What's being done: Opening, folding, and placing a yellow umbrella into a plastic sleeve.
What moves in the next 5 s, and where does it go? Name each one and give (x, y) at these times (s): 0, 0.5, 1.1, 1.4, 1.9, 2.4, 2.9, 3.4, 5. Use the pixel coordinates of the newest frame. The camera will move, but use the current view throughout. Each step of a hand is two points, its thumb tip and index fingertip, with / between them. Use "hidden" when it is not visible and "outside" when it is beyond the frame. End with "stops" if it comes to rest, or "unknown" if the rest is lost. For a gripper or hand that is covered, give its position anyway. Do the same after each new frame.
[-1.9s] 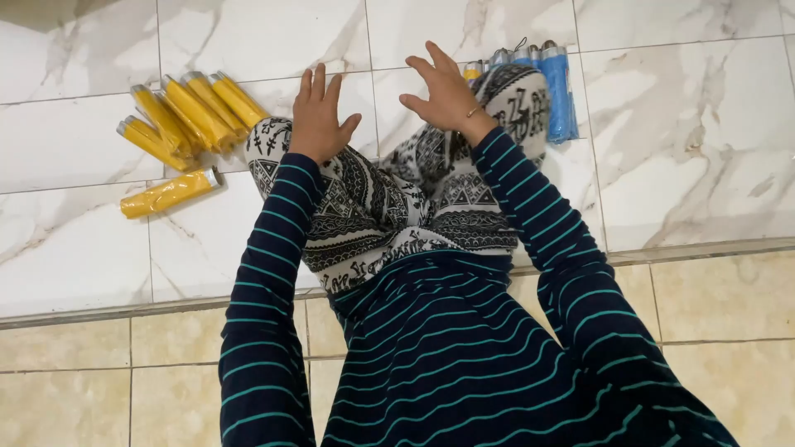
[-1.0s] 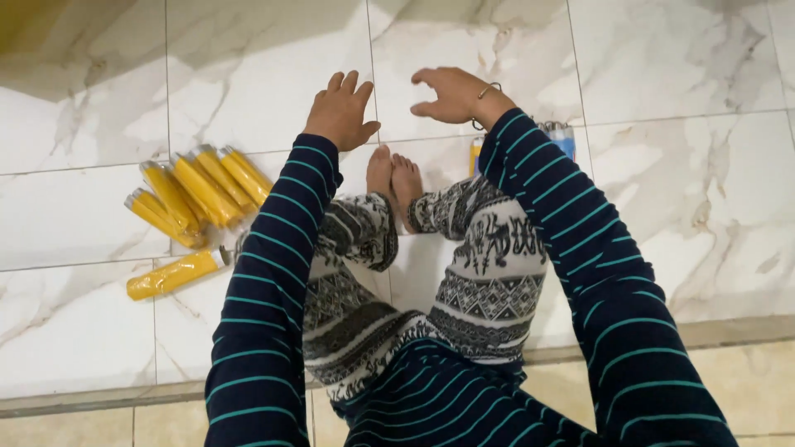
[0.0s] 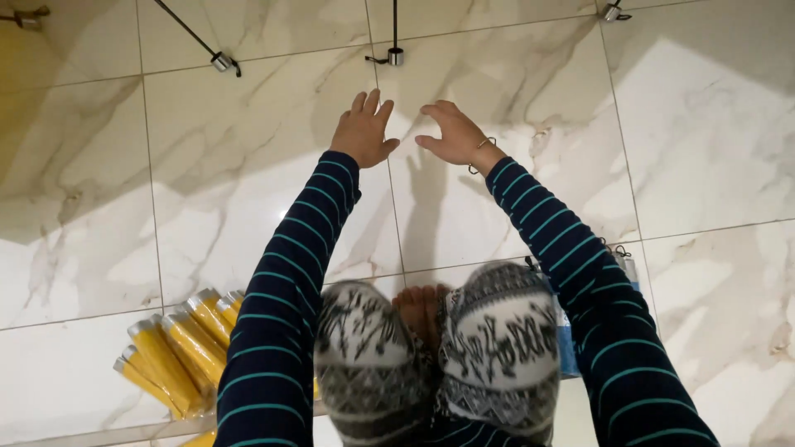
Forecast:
yellow umbrella with silver lining: (395, 35) (395, 35) (395, 35) (395, 35) (395, 35) (395, 35) outside outside outside
left hand: (396, 142)/(388, 104) (382, 123)/(376, 84) (366, 110)/(360, 77) (365, 52)/(356, 19) (383, 132)/(378, 105) (339, 9)/outside outside outside outside
right hand: (418, 139)/(423, 110) (429, 128)/(430, 100) (426, 115)/(428, 92) (452, 60)/(457, 40) (422, 130)/(423, 106) (459, 10)/outside unknown

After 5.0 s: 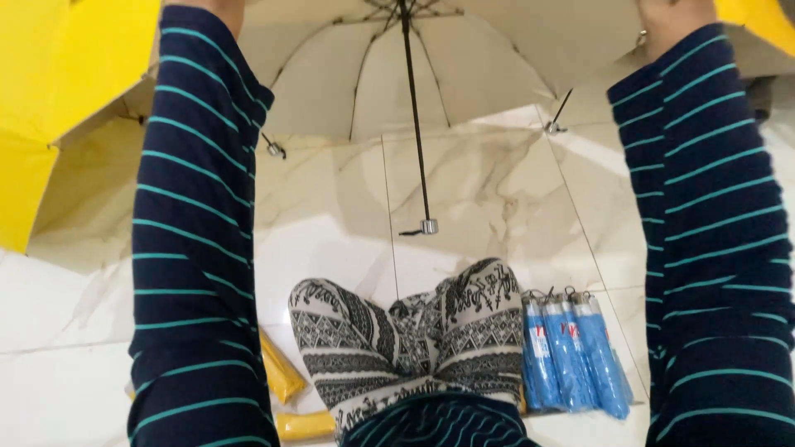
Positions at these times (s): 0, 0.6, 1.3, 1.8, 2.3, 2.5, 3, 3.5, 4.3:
yellow umbrella with silver lining: (407, 50) outside (396, 10) (413, 201) (454, 262) (466, 264) (471, 271) (471, 290) (478, 281)
left hand: outside outside (415, 108)/(430, 73) (457, 52)/(459, 38) (499, 189)/(501, 176) (502, 198)/(504, 185) (512, 200)/(515, 188) (530, 222)/(531, 208) (527, 255)/(532, 246)
right hand: (528, 40)/(519, 24) (430, 192)/(414, 178) (431, 116)/(417, 107) (440, 170)/(441, 140) (452, 266)/(461, 268) (464, 266)/(472, 253) (469, 259)/(472, 251) (491, 253)/(493, 231) (494, 288)/(496, 262)

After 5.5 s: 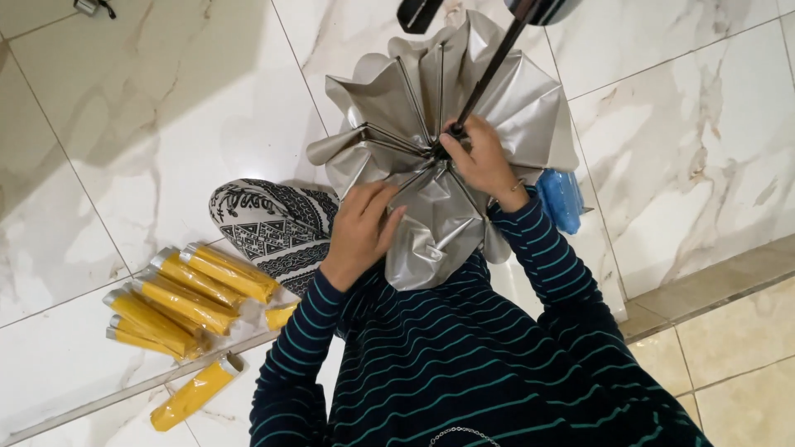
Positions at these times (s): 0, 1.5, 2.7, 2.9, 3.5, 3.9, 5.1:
yellow umbrella with silver lining: (441, 149) (457, 163) (454, 150) (457, 145) stops
left hand: (407, 207)/(403, 187) (450, 190)/(440, 172) (456, 202)/(437, 141) (468, 196)/(456, 146) (470, 201)/(462, 148) (464, 179)/(458, 150) (461, 210)/(461, 168)
right hand: (442, 135)/(445, 126) (469, 164)/(462, 146) (465, 153)/(461, 131) (463, 152)/(459, 131) (461, 156)/(464, 133) (460, 161)/(457, 137) (461, 145)/(463, 125)

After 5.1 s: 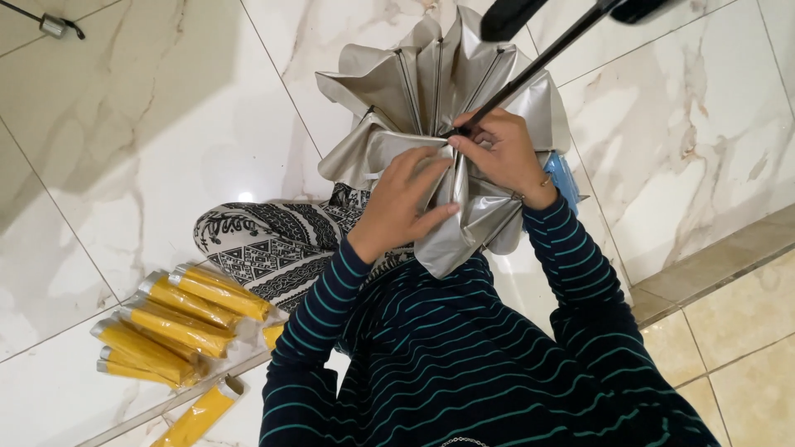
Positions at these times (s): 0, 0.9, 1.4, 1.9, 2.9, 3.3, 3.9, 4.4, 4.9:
left hand: (458, 205)/(454, 161) (383, 195)/(386, 195) (413, 208)/(411, 203) (431, 236)/(435, 228) (429, 175)/(424, 146) (475, 185)/(456, 145) (393, 156)/(387, 137) (430, 138)/(429, 127) (452, 163)/(451, 136)
right hand: (451, 138)/(453, 118) (459, 122)/(457, 104) (459, 124)/(458, 105) (461, 116)/(458, 98) (453, 133)/(449, 111) (461, 136)/(455, 112) (457, 134)/(457, 118) (459, 137)/(459, 118) (451, 134)/(449, 119)

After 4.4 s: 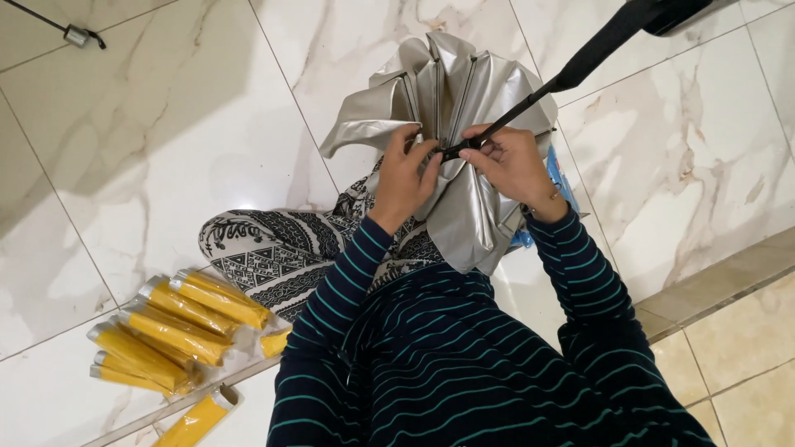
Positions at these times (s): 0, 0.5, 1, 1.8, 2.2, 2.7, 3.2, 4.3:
left hand: (436, 153)/(435, 142) (456, 177)/(456, 151) (437, 193)/(427, 188) (416, 212)/(413, 207) (474, 200)/(456, 158) (492, 219)/(460, 162) (515, 230)/(472, 162) (432, 180)/(422, 118)
right hand: (464, 152)/(464, 134) (456, 149)/(455, 135) (459, 139)/(459, 132) (464, 132)/(463, 128) (457, 143)/(454, 135) (456, 151)/(452, 142) (464, 152)/(465, 133) (463, 152)/(463, 134)

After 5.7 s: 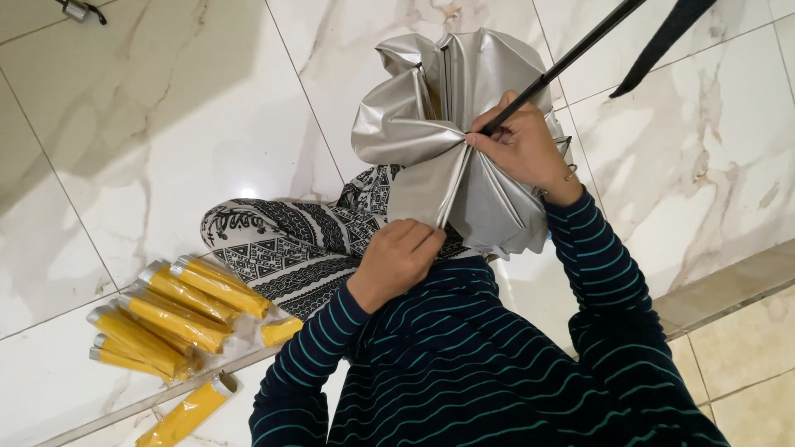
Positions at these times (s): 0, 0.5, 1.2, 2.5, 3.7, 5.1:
left hand: (443, 237)/(439, 241) (483, 211)/(470, 158) (489, 217)/(477, 172) (443, 157)/(444, 94) (418, 186)/(422, 176) (457, 240)/(425, 167)
right hand: (470, 136)/(472, 129) (478, 155)/(477, 149) (475, 157)/(482, 144) (472, 145)/(475, 120) (468, 130)/(472, 121) (473, 126)/(475, 118)

